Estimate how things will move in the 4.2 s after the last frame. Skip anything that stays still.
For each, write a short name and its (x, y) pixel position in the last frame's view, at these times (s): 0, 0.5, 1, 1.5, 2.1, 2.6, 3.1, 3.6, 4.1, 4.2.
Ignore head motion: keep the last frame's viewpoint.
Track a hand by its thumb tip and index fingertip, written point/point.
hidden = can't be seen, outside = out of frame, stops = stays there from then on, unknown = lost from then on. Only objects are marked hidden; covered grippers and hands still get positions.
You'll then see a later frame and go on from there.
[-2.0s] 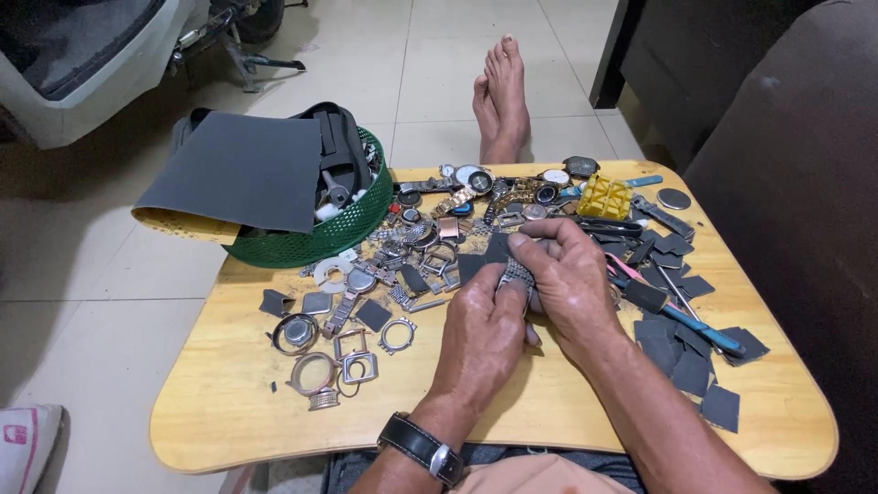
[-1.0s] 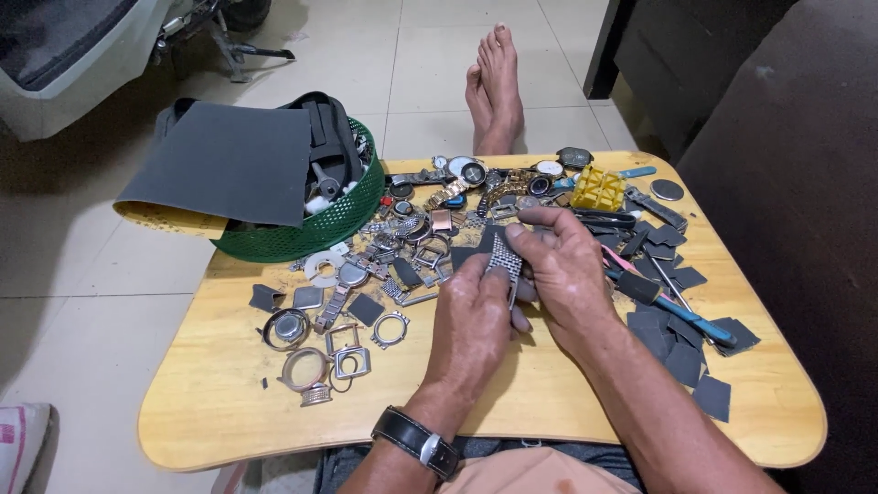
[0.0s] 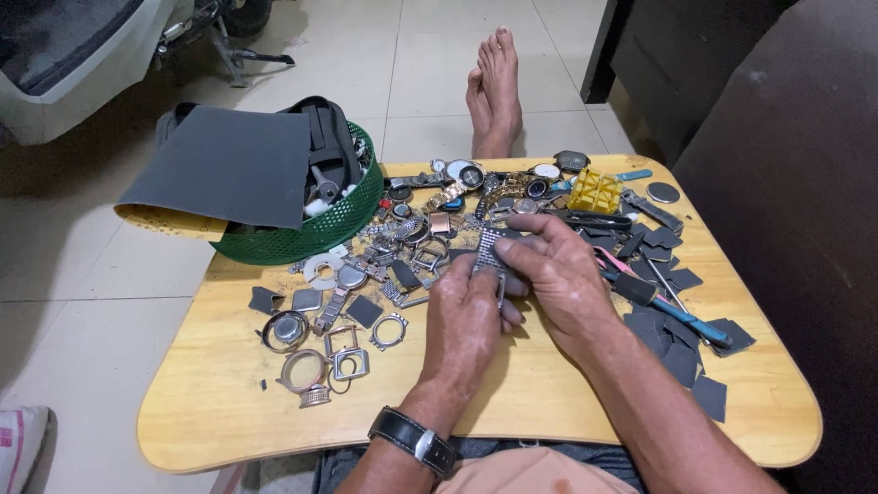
silver watch case with metal link band: (491, 258) (490, 271) (501, 270) (495, 264) (502, 267) (504, 279) (502, 268) (495, 273) (488, 262) (500, 273)
small dark gray sandpaper piece: (509, 237) (495, 245) (493, 242) (506, 240) (491, 244) (492, 246) (491, 244) (494, 247) (503, 240) (490, 244)
left hand: (485, 272)/(505, 268) (493, 280)/(512, 273) (495, 282)/(508, 270) (489, 278)/(506, 268) (497, 285)/(514, 274) (503, 292)/(519, 280) (503, 286)/(515, 273) (501, 281)/(521, 290) (493, 276)/(515, 279) (505, 283)/(525, 292)
right hand: (500, 244)/(511, 220) (486, 255)/(491, 232) (498, 244)/(508, 224) (509, 240)/(516, 222) (508, 240)/(514, 219) (498, 243)/(513, 222) (511, 239)/(521, 221) (491, 252)/(502, 227) (496, 248)/(509, 221) (495, 240)/(508, 219)

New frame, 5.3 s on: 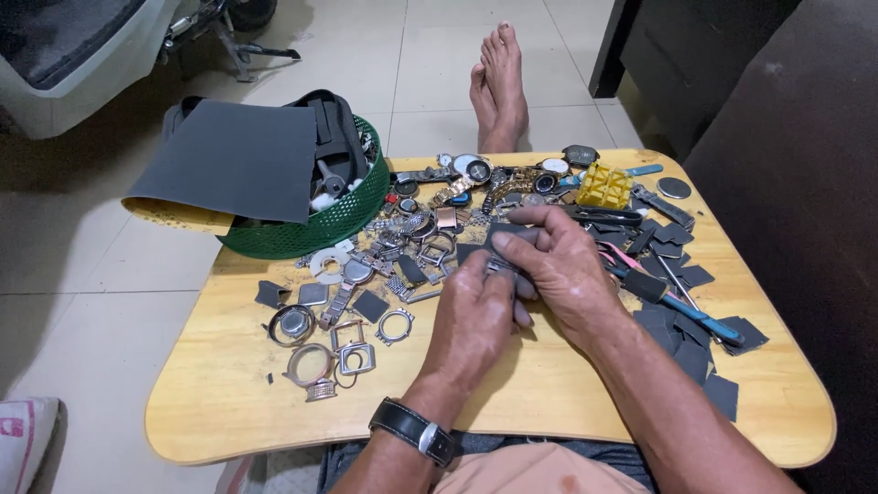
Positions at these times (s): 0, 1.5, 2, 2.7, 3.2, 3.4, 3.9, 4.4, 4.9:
silver watch case with metal link band: (499, 265) (500, 263) (491, 248) (498, 249) (511, 262) (508, 264) (491, 275) (501, 273) (514, 274)
left hand: (504, 275)/(527, 282) (505, 278)/(527, 291) (494, 267)/(517, 274) (496, 270)/(510, 257) (535, 283)/(507, 234) (526, 280)/(502, 242) (474, 242)/(492, 256) (491, 257)/(508, 261) (501, 266)/(519, 269)
right hand: (497, 238)/(510, 217) (498, 242)/(512, 214) (501, 240)/(513, 214) (509, 236)/(517, 213) (530, 219)/(535, 211) (530, 221)/(530, 214) (527, 228)/(527, 216) (512, 234)/(523, 221) (513, 243)/(520, 221)

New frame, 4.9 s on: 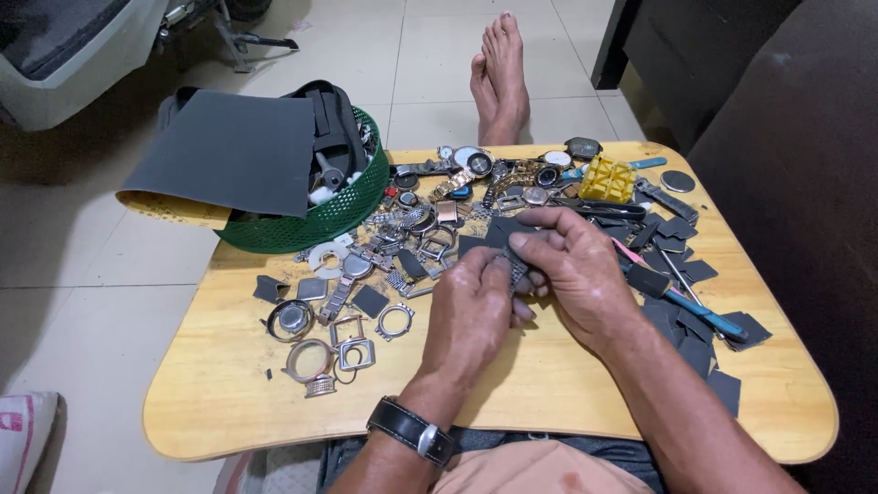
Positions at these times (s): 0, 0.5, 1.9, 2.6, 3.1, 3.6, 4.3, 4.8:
left hand: (502, 262)/(521, 266) (515, 267)/(499, 240) (501, 264)/(523, 272) (509, 275)/(527, 282) (490, 261)/(516, 272) (496, 254)/(516, 258) (488, 250)/(513, 257) (486, 249)/(503, 245)
right hand: (515, 238)/(522, 217) (536, 231)/(534, 216) (514, 243)/(521, 221) (516, 240)/(526, 219) (506, 248)/(514, 226) (513, 237)/(519, 220) (508, 234)/(513, 218) (506, 240)/(522, 213)

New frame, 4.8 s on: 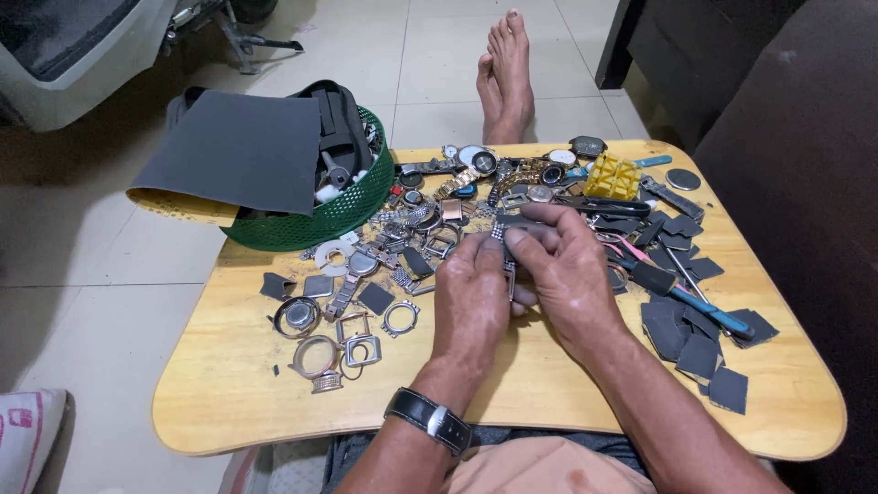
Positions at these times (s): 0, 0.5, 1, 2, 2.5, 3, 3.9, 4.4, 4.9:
right hand: (509, 236)/(524, 210) (512, 227)/(521, 212) (522, 225)/(526, 211) (525, 222)/(530, 212) (509, 233)/(524, 214) (505, 236)/(522, 216) (512, 236)/(527, 212) (515, 225)/(529, 215) (509, 238)/(526, 214)

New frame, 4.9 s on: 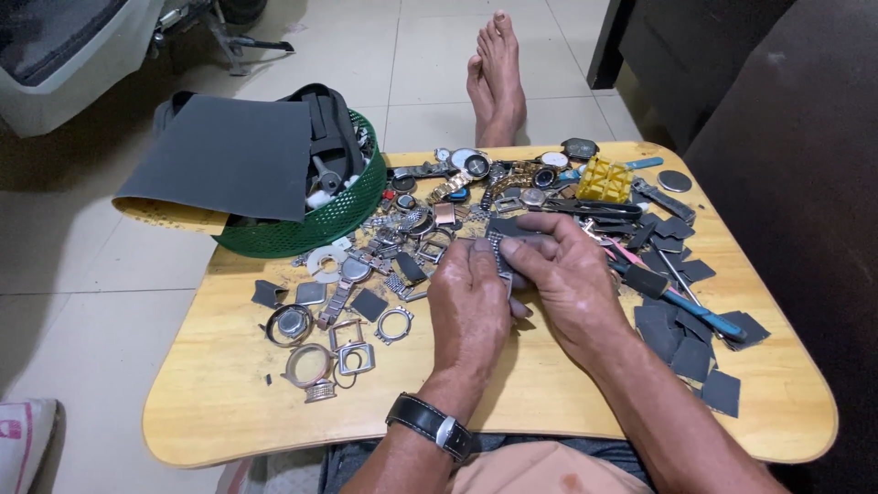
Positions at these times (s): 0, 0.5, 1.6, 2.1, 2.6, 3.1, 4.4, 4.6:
silver watch case with metal link band: (501, 262) (500, 265) (505, 264) (496, 250) (514, 256) (509, 255) (503, 249) (493, 246)
left hand: (480, 247)/(504, 262) (478, 247)/(505, 264) (498, 274)/(510, 257) (487, 264)/(501, 256) (501, 259)/(517, 254) (504, 270)/(514, 254) (499, 260)/(516, 261) (499, 261)/(514, 256)
right hand: (502, 244)/(520, 219) (502, 241)/(522, 218) (506, 235)/(527, 209) (505, 240)/(516, 210) (522, 221)/(533, 209) (518, 221)/(533, 202) (515, 224)/(530, 211) (502, 229)/(521, 212)

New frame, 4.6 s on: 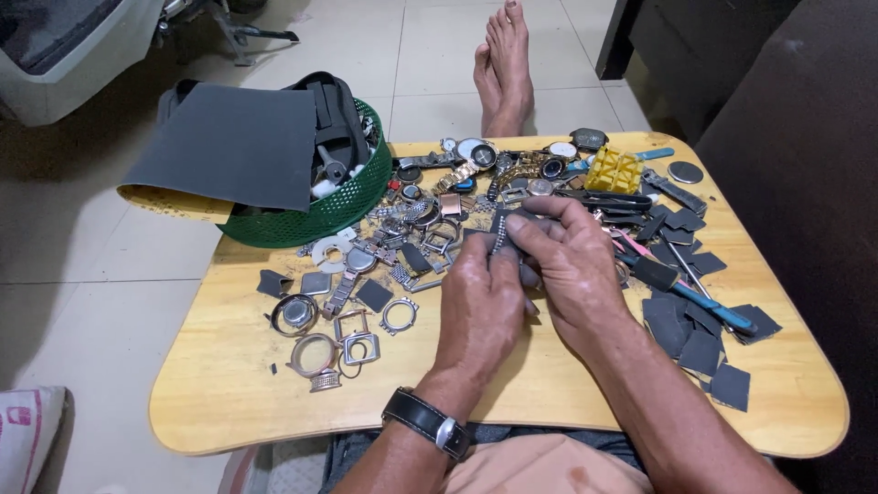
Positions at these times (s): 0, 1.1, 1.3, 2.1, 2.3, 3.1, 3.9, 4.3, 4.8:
silver watch case with metal link band: (499, 237) (499, 240) (504, 254) (510, 246) (506, 245) (488, 237) (506, 246) (489, 247) (503, 256)
left hand: (505, 253)/(521, 248) (502, 258)/(517, 250) (510, 267)/(524, 253) (508, 265)/(524, 253) (508, 263)/(521, 248) (471, 234)/(487, 230) (507, 256)/(528, 263) (479, 242)/(498, 237) (492, 238)/(506, 231)
right hand: (508, 221)/(528, 203) (504, 228)/(521, 205) (500, 230)/(524, 202) (522, 216)/(537, 200) (521, 219)/(539, 200) (503, 225)/(516, 210) (504, 225)/(527, 192) (529, 211)/(541, 206) (510, 226)/(524, 207)

